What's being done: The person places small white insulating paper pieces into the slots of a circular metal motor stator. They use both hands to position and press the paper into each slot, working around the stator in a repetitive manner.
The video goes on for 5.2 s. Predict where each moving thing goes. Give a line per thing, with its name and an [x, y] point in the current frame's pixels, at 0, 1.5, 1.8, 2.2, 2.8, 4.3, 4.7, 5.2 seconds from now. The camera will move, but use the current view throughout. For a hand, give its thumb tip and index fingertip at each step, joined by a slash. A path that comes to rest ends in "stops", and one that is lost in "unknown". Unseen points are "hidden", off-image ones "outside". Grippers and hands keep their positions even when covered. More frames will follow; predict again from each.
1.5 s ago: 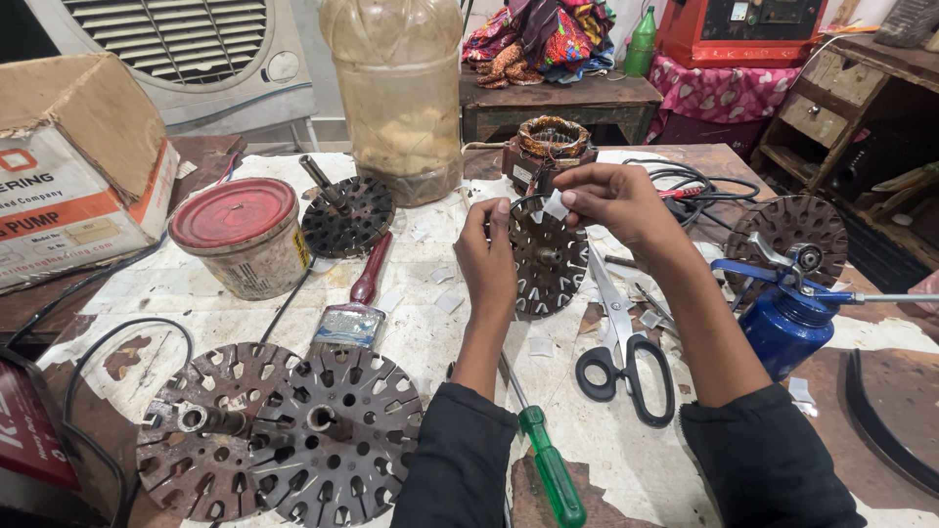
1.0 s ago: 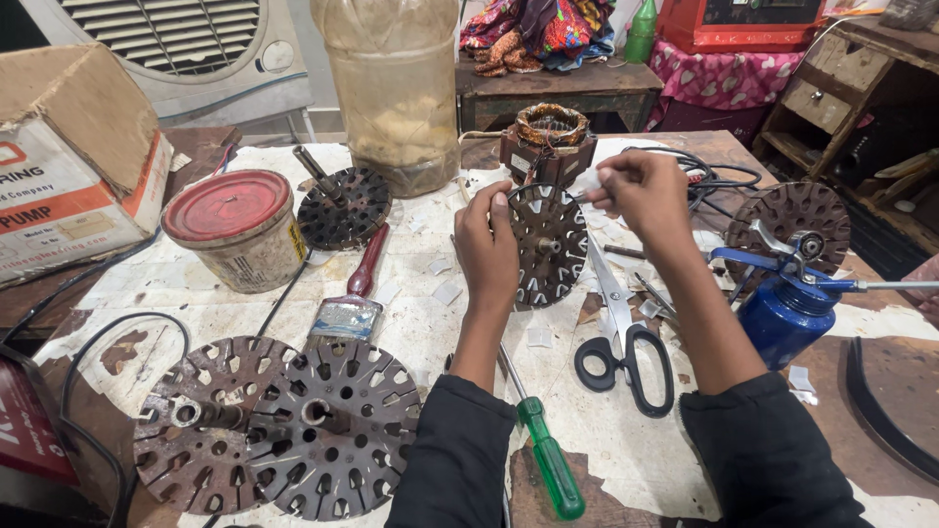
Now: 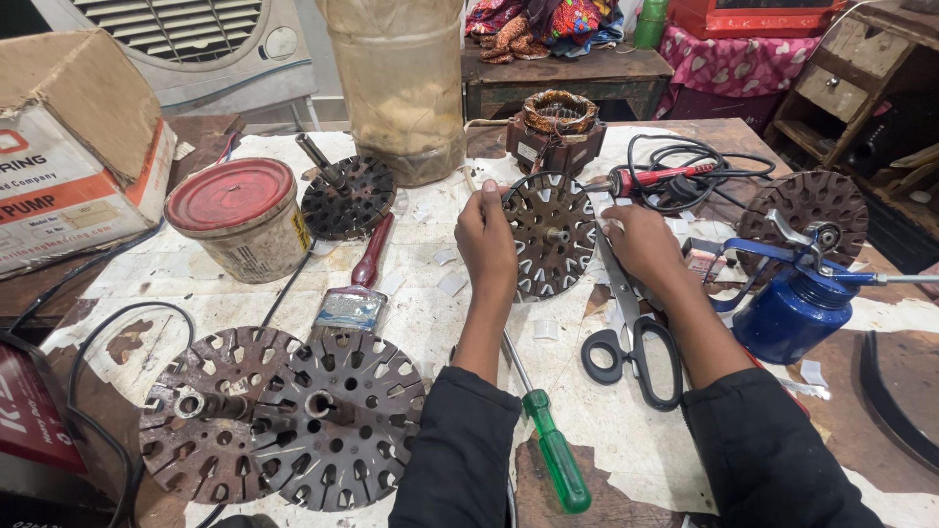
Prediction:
left hand: [489, 183]/[508, 192] [527, 198]/[534, 171] [544, 202]/[545, 165] [543, 196]/[545, 172] [544, 189]/[544, 171] [510, 181]/[515, 191] [533, 196]/[534, 184] [521, 187]/[533, 179]
right hand: [607, 229]/[605, 216] [554, 188]/[543, 177] [566, 179]/[556, 168] [565, 184]/[555, 174] [561, 177]/[554, 174] [568, 190]/[568, 190] [552, 183]/[551, 182] [552, 186]/[554, 174]

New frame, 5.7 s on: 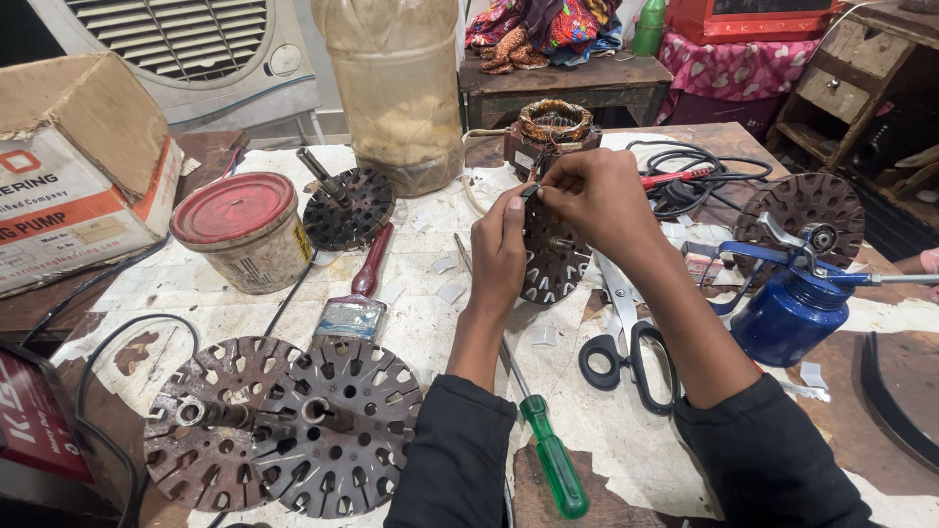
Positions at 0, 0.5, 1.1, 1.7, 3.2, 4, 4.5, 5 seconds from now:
small white insulating paper piece: [538, 189] [537, 195] [534, 202] hidden [534, 206] stops
left hand: [516, 196]/[532, 185] [518, 196]/[536, 189] [535, 201]/[521, 199] [524, 196]/[513, 205] [523, 191]/[511, 190] [487, 195]/[512, 196] [505, 198]/[510, 207] [505, 197]/[514, 201]
right hand: [546, 192]/[547, 186] [549, 197]/[569, 176] [548, 230]/[525, 175] [551, 227]/[522, 181] [552, 218]/[523, 179] [537, 200]/[525, 179] [536, 197]/[517, 190] [535, 196]/[516, 191]

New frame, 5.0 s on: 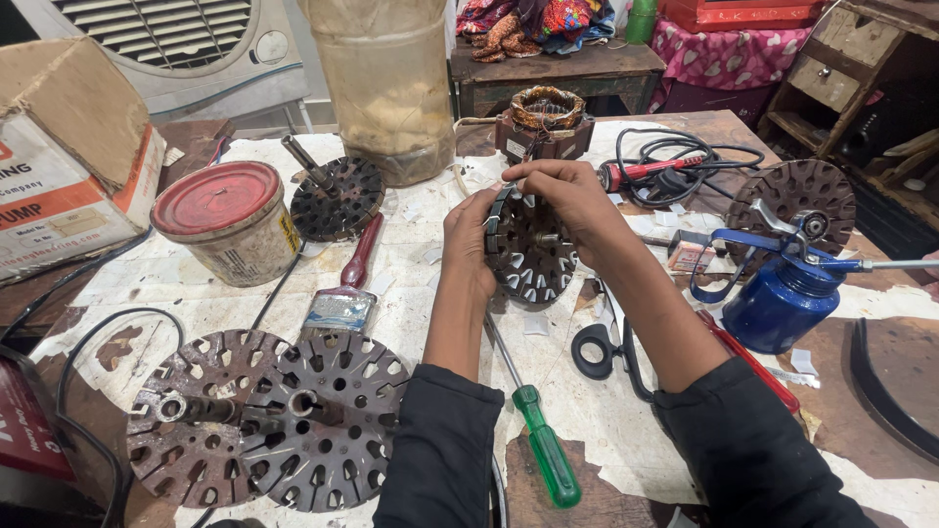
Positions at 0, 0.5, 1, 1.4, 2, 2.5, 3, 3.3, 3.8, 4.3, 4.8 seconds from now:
small white insulating paper piece: [528, 199] [526, 200] [526, 201] [526, 201] [528, 198] [561, 188] [589, 179] hidden hidden hidden hidden
small white insulating paper piece: hidden hidden hidden hidden hidden hidden hidden hidden hidden [596, 165] [522, 166]
left hand: [495, 185]/[504, 189] [495, 185]/[504, 191] [496, 192]/[503, 193] [497, 190]/[504, 196] [490, 179]/[505, 188] [533, 183]/[514, 193] [527, 180]/[512, 186] [523, 180]/[508, 186] [487, 169]/[498, 187] [485, 169]/[504, 174] [503, 161]/[516, 169]
right hand: [526, 183]/[507, 179] [523, 184]/[505, 180] [523, 181]/[504, 184] [521, 184]/[501, 186] [535, 188]/[506, 180] [535, 181]/[525, 169] [588, 177]/[591, 169] [607, 216]/[598, 199] [588, 226]/[594, 213] [594, 169]/[597, 159] [538, 173]/[532, 160]

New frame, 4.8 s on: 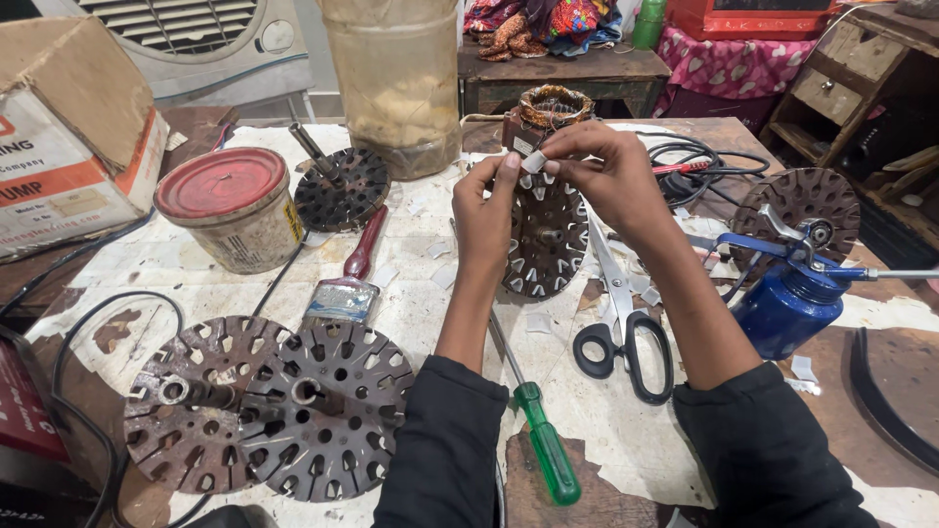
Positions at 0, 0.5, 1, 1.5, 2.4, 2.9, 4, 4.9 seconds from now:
left hand: [515, 155]/[527, 164] [524, 166]/[519, 149] [515, 176]/[517, 170] [508, 167]/[518, 164] [529, 178]/[514, 190] [490, 158]/[509, 183] [481, 175]/[503, 195] [469, 169]/[488, 187]
right hand: [550, 169]/[544, 155] [541, 179]/[534, 154] [540, 191]/[530, 157] [534, 178]/[534, 169] [595, 222]/[600, 190] [611, 220]/[599, 203] [588, 234]/[577, 212] [574, 161]/[568, 153]

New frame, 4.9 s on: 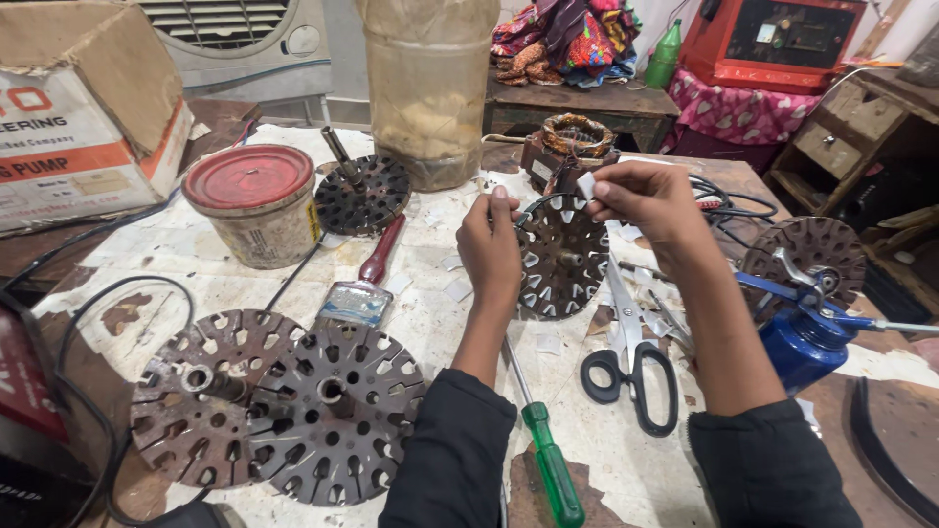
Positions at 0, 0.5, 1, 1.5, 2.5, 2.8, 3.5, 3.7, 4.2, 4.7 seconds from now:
small white insulating paper piece: [587, 185] [571, 214] [616, 225] hidden hidden hidden hidden hidden hidden hidden
small white insulating paper piece: hidden hidden hidden hidden hidden hidden [539, 172] [561, 190] [562, 198] [570, 186]
left hand: [499, 187]/[514, 206] [497, 187]/[514, 197] [473, 255]/[464, 249] [494, 250]/[494, 234] [492, 251]/[435, 221] [496, 246]/[452, 224] [536, 184]/[526, 160] [564, 196]/[563, 178] [558, 192]/[564, 184] [561, 201]/[559, 182]
right hand: [601, 189]/[595, 181] [585, 216]/[580, 206] [619, 244]/[614, 207] [619, 247]/[614, 238] [617, 259]/[614, 245] [617, 260]/[614, 241] [599, 173]/[594, 171] [571, 187]/[573, 171] [571, 196]/[570, 195] [576, 192]/[571, 182]

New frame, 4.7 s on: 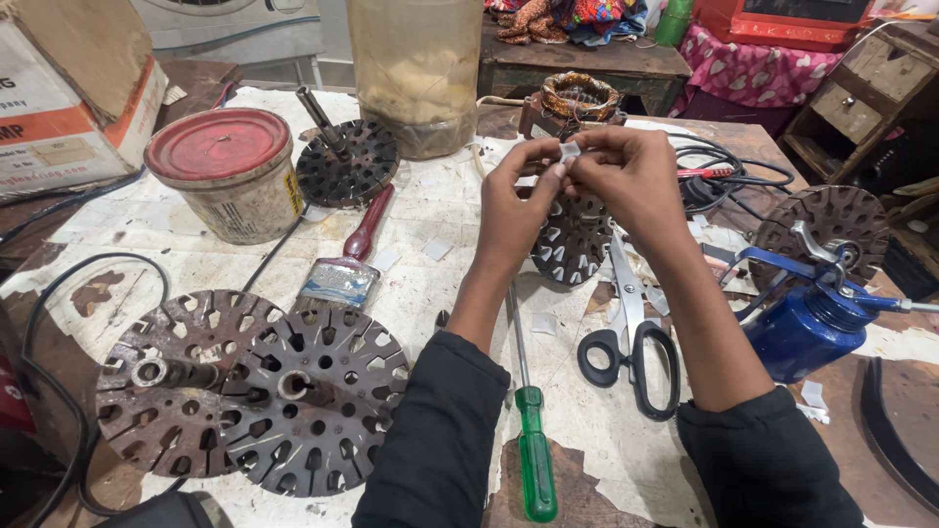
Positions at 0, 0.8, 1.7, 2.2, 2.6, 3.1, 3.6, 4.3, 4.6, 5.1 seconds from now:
small white insulating paper piece: [569, 153] [565, 160] [577, 165] [578, 161] [559, 168] [556, 168] hidden hidden hidden hidden
left hand: [558, 169]/[557, 147] [563, 163]/[566, 157] [551, 157]/[561, 159] [540, 152]/[558, 159] [534, 160]/[559, 162] [537, 162]/[554, 173] [538, 159]/[552, 178] [562, 168]/[546, 179] [562, 170]/[551, 183] [560, 165]/[542, 170]
right hand: [575, 159]/[570, 147] [579, 158]/[567, 162] [586, 172]/[584, 165] [590, 154]/[587, 156] [569, 173]/[566, 166] [565, 175]/[567, 165] [560, 177]/[566, 160] [589, 193]/[552, 148] [582, 194]/[553, 150] [572, 185]/[553, 151]

